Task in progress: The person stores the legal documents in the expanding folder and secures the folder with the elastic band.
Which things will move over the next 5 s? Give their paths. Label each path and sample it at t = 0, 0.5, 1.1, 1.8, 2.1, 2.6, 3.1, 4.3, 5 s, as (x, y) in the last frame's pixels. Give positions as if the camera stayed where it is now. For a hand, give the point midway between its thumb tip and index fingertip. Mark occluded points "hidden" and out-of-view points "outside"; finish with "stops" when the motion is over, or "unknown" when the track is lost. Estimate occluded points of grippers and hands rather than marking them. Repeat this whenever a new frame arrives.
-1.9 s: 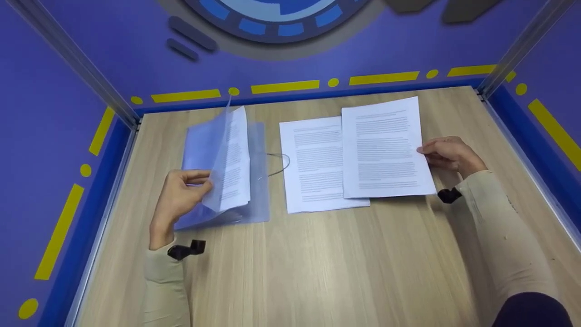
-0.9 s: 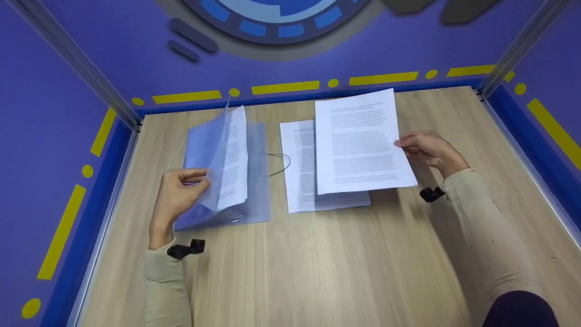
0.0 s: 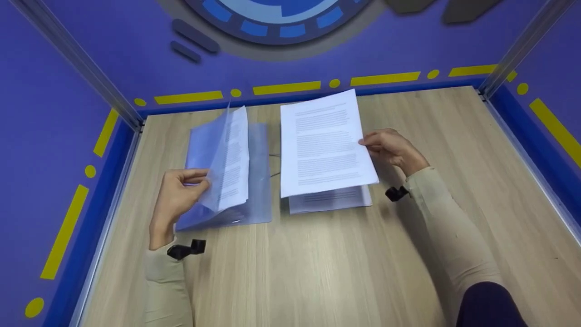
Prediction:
white printed document: (324, 145) (304, 147) (288, 150) (273, 152) (271, 152) (269, 151) (264, 154) (256, 157) (256, 154)
right hand: (360, 144) (343, 145) (325, 147) (309, 148) (308, 146) (302, 147) (291, 151) (270, 154) (273, 151)

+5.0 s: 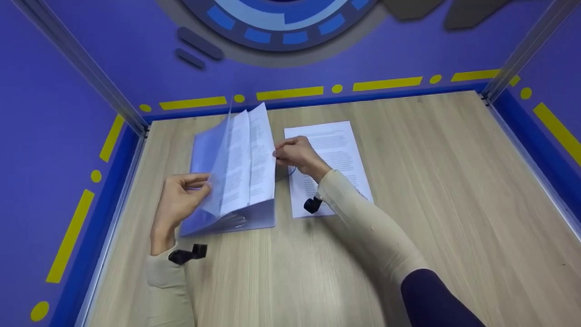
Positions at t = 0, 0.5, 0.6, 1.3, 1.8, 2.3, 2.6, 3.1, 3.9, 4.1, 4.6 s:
right hand: (276, 156) (268, 160) (266, 161) (257, 162) (257, 163) (266, 159) (276, 155) (298, 153) (336, 154) (345, 156) (356, 161)

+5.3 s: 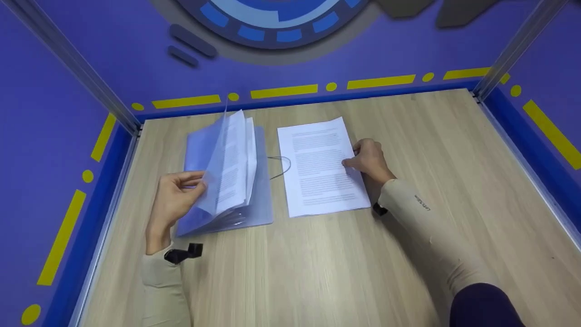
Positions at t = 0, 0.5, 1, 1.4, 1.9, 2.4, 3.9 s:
white printed document: (322, 166) (322, 167) (325, 165) (327, 166) (336, 163) (335, 161) (302, 158)
right hand: (351, 162) (356, 158) (357, 160) (360, 161) (369, 160) (367, 158) (339, 155)

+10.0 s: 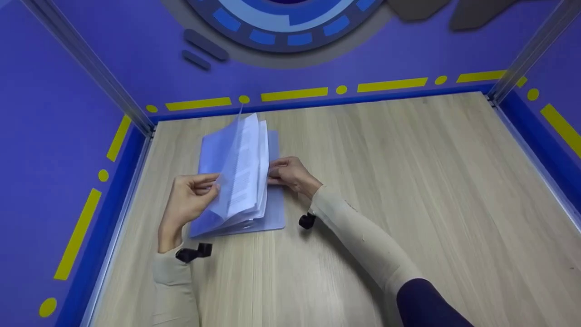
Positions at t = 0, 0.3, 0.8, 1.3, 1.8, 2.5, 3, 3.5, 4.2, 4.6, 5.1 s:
left hand: (224, 185) (226, 185) (245, 187) (258, 191) (258, 189) (263, 202) (264, 202) unknown
right hand: (270, 175) (277, 174) (298, 171) (310, 167) (313, 166) (310, 167) (308, 170) (304, 170) (287, 171) (279, 171) (270, 173)

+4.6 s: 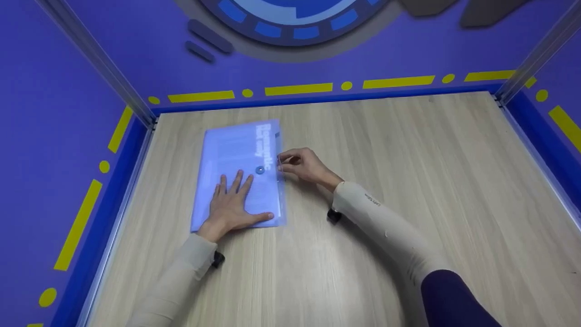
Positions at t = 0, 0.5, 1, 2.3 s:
right hand: (281, 167) (273, 169) (271, 174) (265, 174)

